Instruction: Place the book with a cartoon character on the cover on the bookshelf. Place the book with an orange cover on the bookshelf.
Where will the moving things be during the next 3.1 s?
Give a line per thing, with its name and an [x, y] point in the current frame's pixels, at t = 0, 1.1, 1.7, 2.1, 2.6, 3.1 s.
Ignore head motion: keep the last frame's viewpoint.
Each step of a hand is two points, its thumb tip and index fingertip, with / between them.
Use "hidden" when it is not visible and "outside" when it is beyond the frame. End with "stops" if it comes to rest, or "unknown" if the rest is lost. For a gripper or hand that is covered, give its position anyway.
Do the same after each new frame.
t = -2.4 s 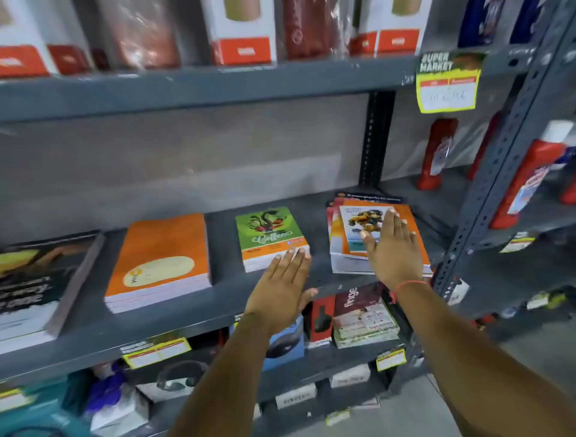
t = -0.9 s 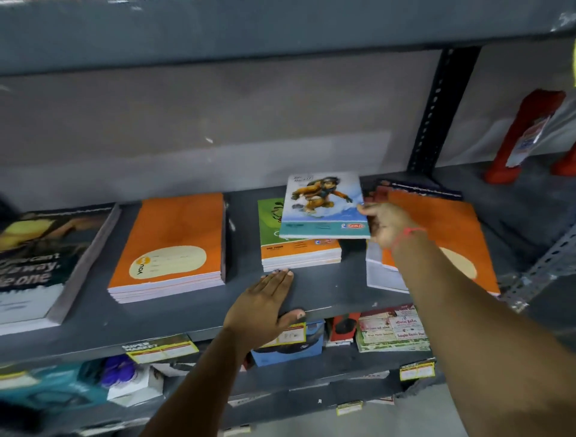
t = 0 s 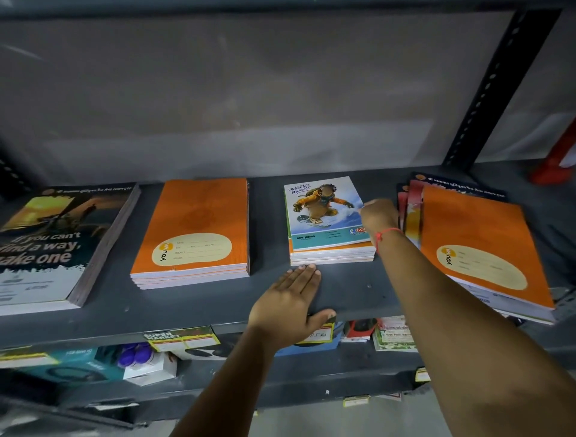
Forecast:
orange cover notebook: [480, 243] [473, 239] [481, 242] [488, 216] [238, 200] [188, 223]
left hand: [335, 308]/[320, 258] [414, 287]/[403, 261] [447, 257]/[430, 252] unknown
right hand: [363, 210]/[361, 210] [489, 261]/[489, 257] [532, 279]/[536, 284] [563, 241]/[544, 228] [285, 219]/[283, 215] [236, 237]/[231, 243]

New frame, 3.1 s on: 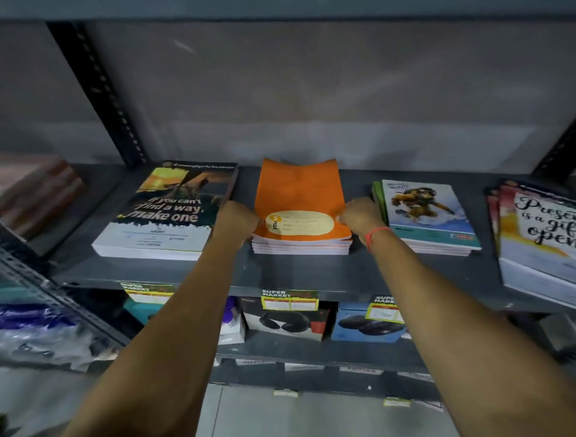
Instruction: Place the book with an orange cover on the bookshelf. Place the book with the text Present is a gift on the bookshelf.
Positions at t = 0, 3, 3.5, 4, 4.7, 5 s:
'Present is a gift' book: [543, 230] [192, 196] [197, 209] [186, 194] stops
left hand: [255, 219]/[251, 218] [98, 224]/[96, 224] [89, 220]/[103, 225] [342, 174]/[349, 183] [521, 273]/[499, 267] [537, 256]/[549, 256]
right hand: [342, 218]/[340, 221] [189, 213]/[204, 211] [206, 218]/[223, 217] [411, 187]/[398, 185] outside outside

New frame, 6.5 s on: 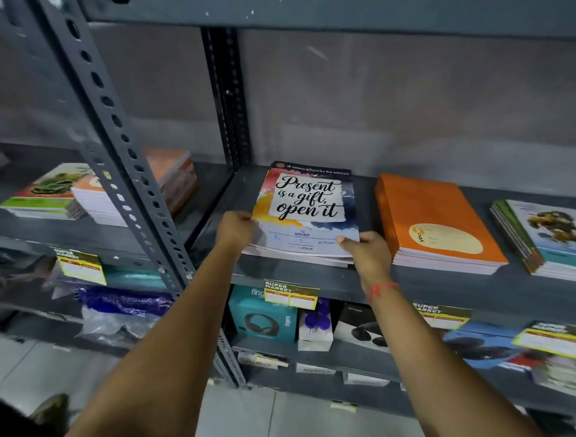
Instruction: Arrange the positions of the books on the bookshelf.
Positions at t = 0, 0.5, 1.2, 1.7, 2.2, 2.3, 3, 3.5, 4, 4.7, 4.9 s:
left hand: [253, 222]/[261, 217] [246, 237]/[242, 224] [249, 244]/[243, 225] [252, 247]/[241, 228] [252, 244]/[242, 224] [251, 243]/[241, 226] [249, 239]/[240, 224] [245, 242]/[239, 226] [247, 243]/[239, 226] [253, 243]/[237, 220] [369, 241]/[351, 212]
right hand: [338, 234]/[347, 239] [338, 267]/[353, 229] [337, 264]/[352, 230] [335, 260]/[347, 233] [336, 260]/[348, 234] [336, 257]/[348, 233] [336, 254]/[347, 232] [336, 255]/[348, 234] [337, 254]/[348, 234] [354, 271]/[362, 242] [409, 272]/[402, 259]

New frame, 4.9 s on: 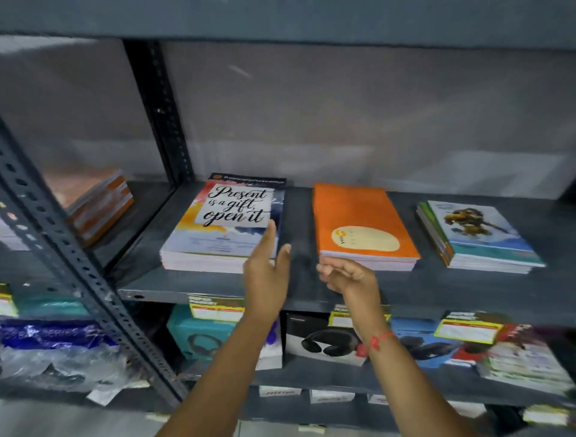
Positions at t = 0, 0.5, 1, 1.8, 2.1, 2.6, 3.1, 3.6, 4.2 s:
small book with cartoon character cover: [480, 232] [480, 232] [480, 232] [480, 232] [480, 232] [480, 232] [480, 232] [480, 232] [446, 233]
left hand: [282, 244]/[266, 218] [319, 256]/[307, 239] [333, 253]/[319, 235] [333, 252]/[318, 235] [334, 252]/[318, 235] [332, 251]/[317, 234] [332, 251]/[319, 235] [449, 256]/[428, 230] [472, 254]/[449, 238]
right hand: [325, 273]/[317, 261] [404, 257]/[410, 237] [404, 260]/[412, 238] [404, 257]/[413, 237] [404, 255]/[408, 237] [406, 255]/[409, 238] [407, 254]/[411, 239] [519, 263]/[517, 245] [526, 262]/[526, 241]

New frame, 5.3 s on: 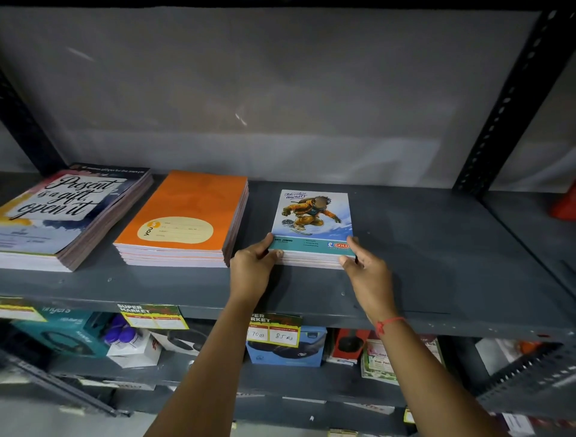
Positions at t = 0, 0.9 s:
right hand: [343, 256]/[349, 235] [358, 269]/[362, 247]

